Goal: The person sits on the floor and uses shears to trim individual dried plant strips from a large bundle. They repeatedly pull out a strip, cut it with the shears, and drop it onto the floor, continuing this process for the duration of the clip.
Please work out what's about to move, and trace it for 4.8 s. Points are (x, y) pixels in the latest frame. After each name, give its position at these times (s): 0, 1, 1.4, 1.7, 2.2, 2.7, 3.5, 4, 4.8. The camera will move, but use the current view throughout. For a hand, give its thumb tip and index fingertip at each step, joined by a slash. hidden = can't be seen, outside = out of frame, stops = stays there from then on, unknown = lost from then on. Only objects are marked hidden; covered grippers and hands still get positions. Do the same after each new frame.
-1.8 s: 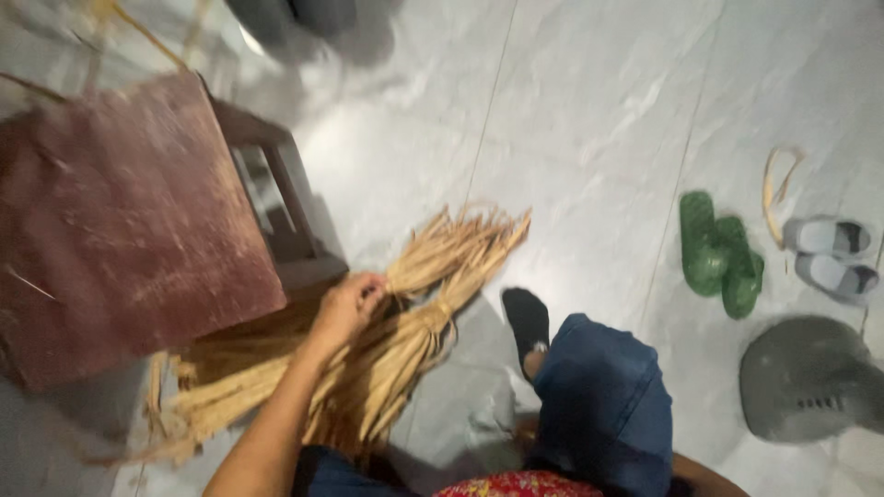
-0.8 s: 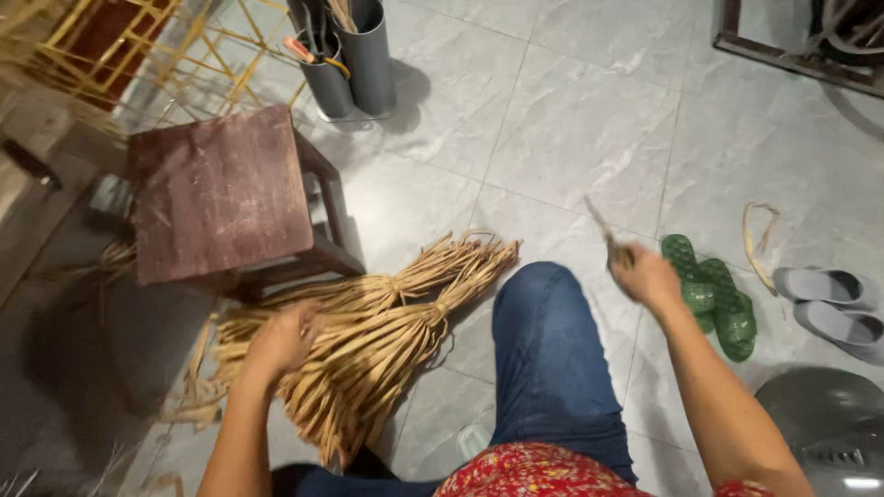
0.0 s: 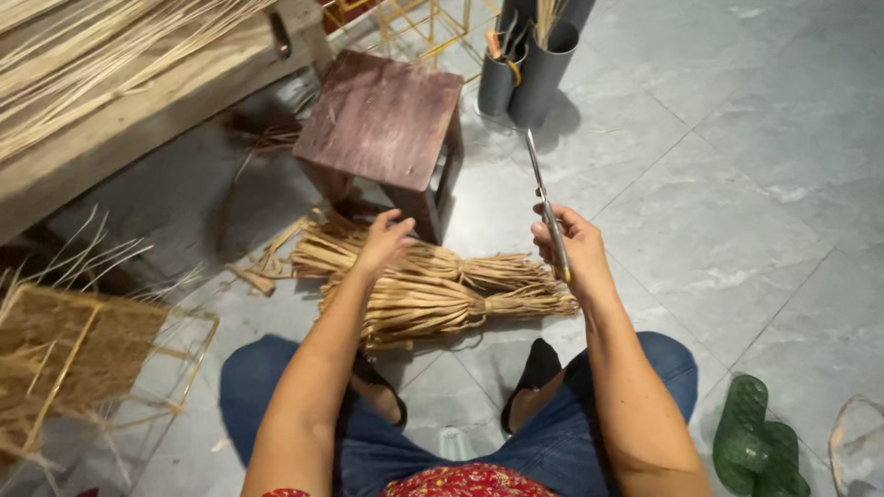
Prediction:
metal shears: (548, 214) (552, 182) (554, 175) (574, 185) (583, 196) (567, 212) (508, 296) (483, 304) (483, 304)
reddish wooden stool: (384, 127) (378, 112) (395, 119) (360, 134) stops
large bundle of dried plant strips: (435, 304) (435, 304) (435, 304) (435, 304) (392, 258) (379, 227) (399, 221) (438, 241) (398, 242)
curled dried binding strip: (483, 306) (483, 306) (483, 306) (483, 306) (436, 259) (397, 221) (399, 179) (459, 202) (413, 199)
left hand: (415, 220)/(406, 210) (420, 148)/(426, 157) (447, 131)/(452, 136) (437, 206)/(434, 209) (407, 270)/(415, 255) (362, 243)/(363, 229) (392, 213)/(420, 177) (447, 225)/(459, 192) (422, 160)/(457, 167)
right hand: (534, 225)/(536, 211) (539, 204)/(545, 189) (543, 194)/(551, 180) (567, 175)/(574, 172) (581, 180)/(582, 190) (557, 201)/(564, 196) (511, 290)/(516, 281) (468, 229)/(478, 203) (476, 232)/(473, 225)

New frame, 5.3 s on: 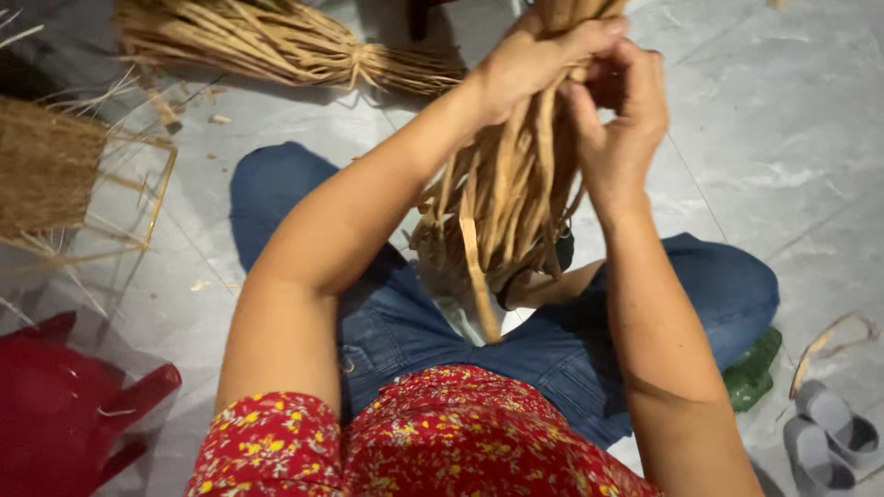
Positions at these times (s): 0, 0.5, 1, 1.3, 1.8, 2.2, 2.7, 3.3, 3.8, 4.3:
large bundle of dried plant strips: (514, 152) (536, 137) (551, 131) (535, 134) (570, 95) (582, 92) (574, 103) (527, 72) (468, 68) (413, 72)
curled dried binding strip: (573, 76) (605, 143) (614, 83) (602, 108) (727, 54) (756, 91) (639, 73) (623, 32) (530, 210) (859, 217)
left hand: (611, 34)/(612, 36) (602, 63)/(600, 68) (582, 40)/(584, 45) (575, 59)/(569, 64) (551, 26)/(549, 17) (553, 17)/(550, 12) (568, 36)/(568, 28) (534, 14)/outside outside outside
right hand: (570, 85)/(597, 53) (570, 112)/(569, 106) (599, 100)/(603, 100) (572, 115)/(574, 118) (581, 110)/(555, 119) (535, 119)/(536, 132) (589, 94)/(589, 102) (711, 69)/(678, 65) (531, 273)/(523, 289) outside

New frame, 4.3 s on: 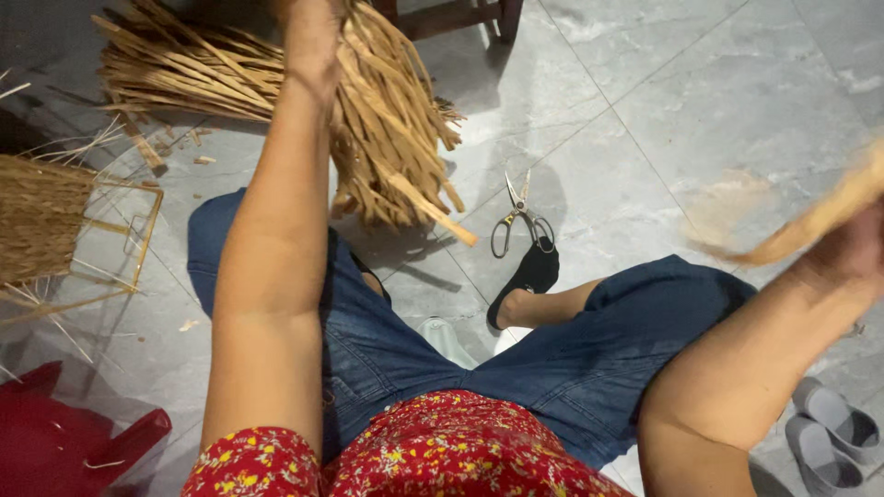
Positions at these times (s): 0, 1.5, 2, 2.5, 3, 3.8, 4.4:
metal shears: (521, 217) (521, 217) (521, 217) (514, 193) (518, 193) (526, 222) (612, 74)
large bundle of dried plant strips: (380, 104) (334, 74) (305, 76) (431, 110) (418, 112) stops
long dried plant strip: hidden hidden hidden (494, 170) (494, 170) (471, 166) (452, 163)
left hand: outside/(345, 7) outside (410, 53)/(403, 10) (439, 135)/(412, 95) (433, 212)/(460, 195) (430, 173)/(429, 173) (423, 205)/(427, 175)
right hand: outside/(867, 160) (553, 225)/(543, 204) (479, 188)/(474, 184) (511, 233)/(524, 212) (501, 241)/(533, 208) (518, 227)/(517, 230) (579, 111)/(590, 86)

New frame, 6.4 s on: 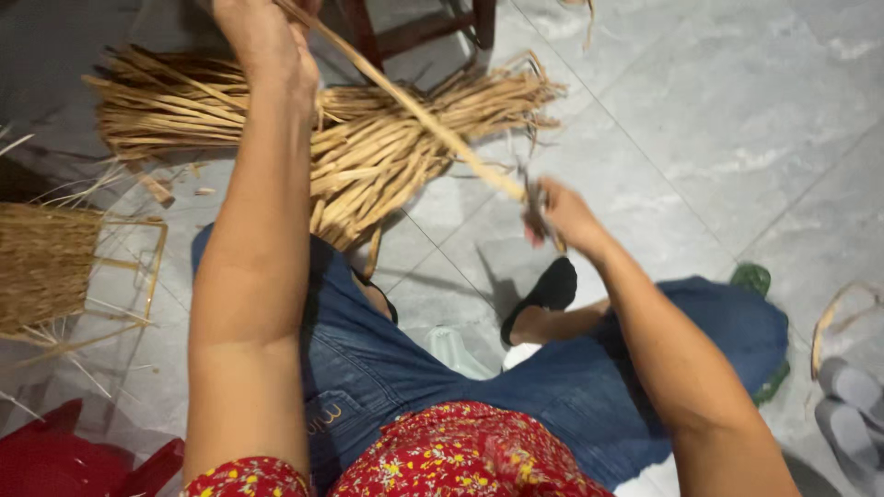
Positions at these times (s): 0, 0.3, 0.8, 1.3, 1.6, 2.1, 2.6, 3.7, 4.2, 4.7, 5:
metal shears: (533, 204) (533, 236) (575, 170) (571, 170) (574, 168) (599, 146) (481, 188) (634, 178) (630, 205) (626, 175) (601, 170)
long dried plant strip: (407, 104) (394, 156) (468, 75) (496, 128) (503, 130) (499, 171) (527, 140) (729, 118) (735, 166) stops
right hand: (526, 210)/(529, 207) (534, 244)/(542, 236) (554, 201)/(563, 158) (546, 201)/(556, 168) (547, 200)/(562, 174) (559, 176)/(574, 154) (458, 225)/(466, 197) (626, 190)/(638, 190) (624, 211)/(633, 218) (592, 191)/(616, 170) (572, 192)/(592, 169)

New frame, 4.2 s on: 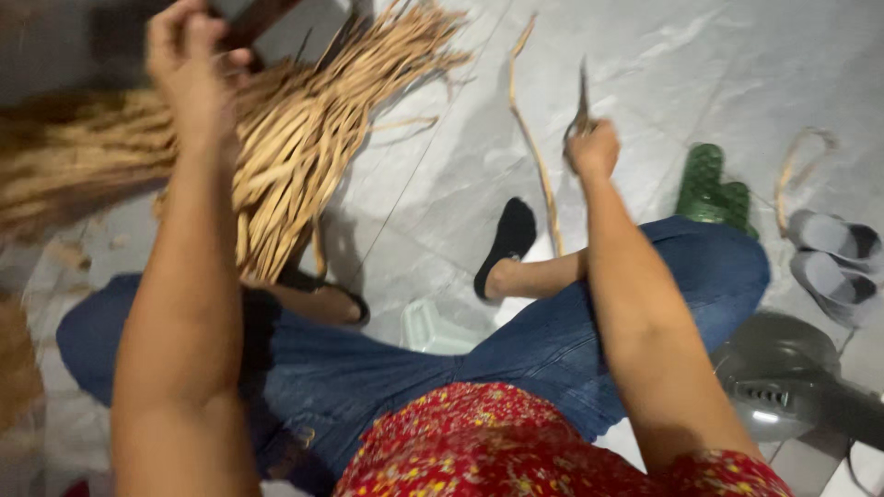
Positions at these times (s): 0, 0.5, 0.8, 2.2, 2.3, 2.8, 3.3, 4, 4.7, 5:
metal shears: (581, 113) (554, 94) (526, 95) (451, 130) (458, 122) (490, 135) (465, 120) (470, 108) (450, 207) (479, 104)
wide dried plant strip: hidden hidden hidden (389, 109) (393, 99) (251, 45) (251, 66) (321, 68) (251, 118) (318, 72)
left hand: (204, 25)/(201, 13) (324, 170)/(314, 170) (334, 169)/(322, 167) (330, 48)/(329, 49) (383, 91)/(384, 86) (297, 45)/(295, 30) (328, 61)/(327, 46) (394, 107)/(391, 92) (221, 0)/outside (321, 83)/(352, 91)
right hand: (576, 122)/(588, 126) (521, 124)/(542, 91) (502, 130)/(518, 97) (428, 163)/(431, 138) (430, 155)/(435, 128) (461, 152)/(465, 122) (442, 150)/(447, 130) (436, 144)/(449, 117) (452, 223)/(452, 206) (458, 149)/(465, 116)

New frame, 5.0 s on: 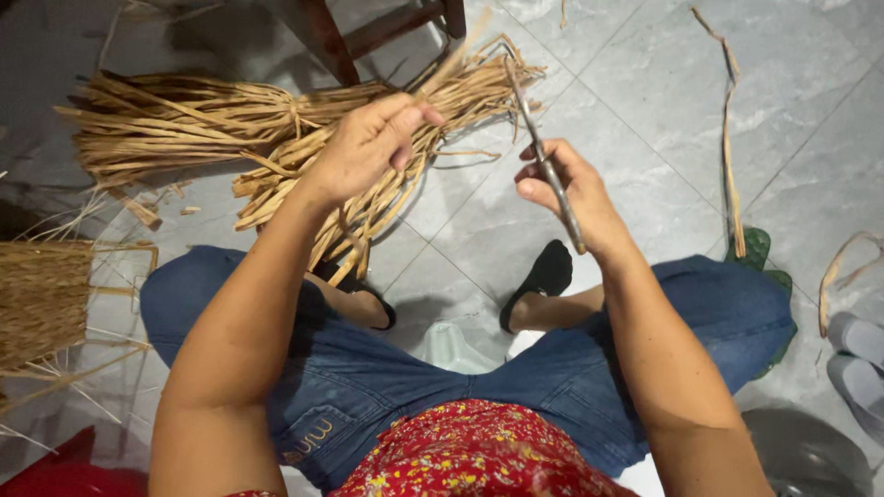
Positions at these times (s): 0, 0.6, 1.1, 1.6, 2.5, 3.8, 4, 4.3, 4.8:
metal shears: (541, 155) (550, 151) (513, 154) outside (754, 207) (548, 177) (532, 190) (497, 206) (533, 174)
long dried plant strip: (728, 138) (728, 138) (728, 138) (728, 138) (762, 131) (513, 189) (489, 193) (464, 148) hidden
wide dried plant strip: (414, 104) (391, 195) (468, 170) (432, 135) (362, 152) (499, 155) (476, 142) (447, 140) hidden
left hand: (416, 112)/(437, 124) (442, 137)/(455, 156) (472, 106)/(474, 71) (453, 182)/(462, 191) (388, 193)/(390, 186) (519, 144)/(549, 133) (489, 125)/(517, 125) (482, 147)/(502, 152) (276, 105)/(267, 100)
right hand: (515, 189)/(525, 163) (520, 179)/(528, 162) (480, 178)/(492, 151) outside (754, 208)/(773, 200) (511, 202)/(533, 160) (497, 208)/(517, 178) (475, 222)/(488, 196) (507, 196)/(521, 176)

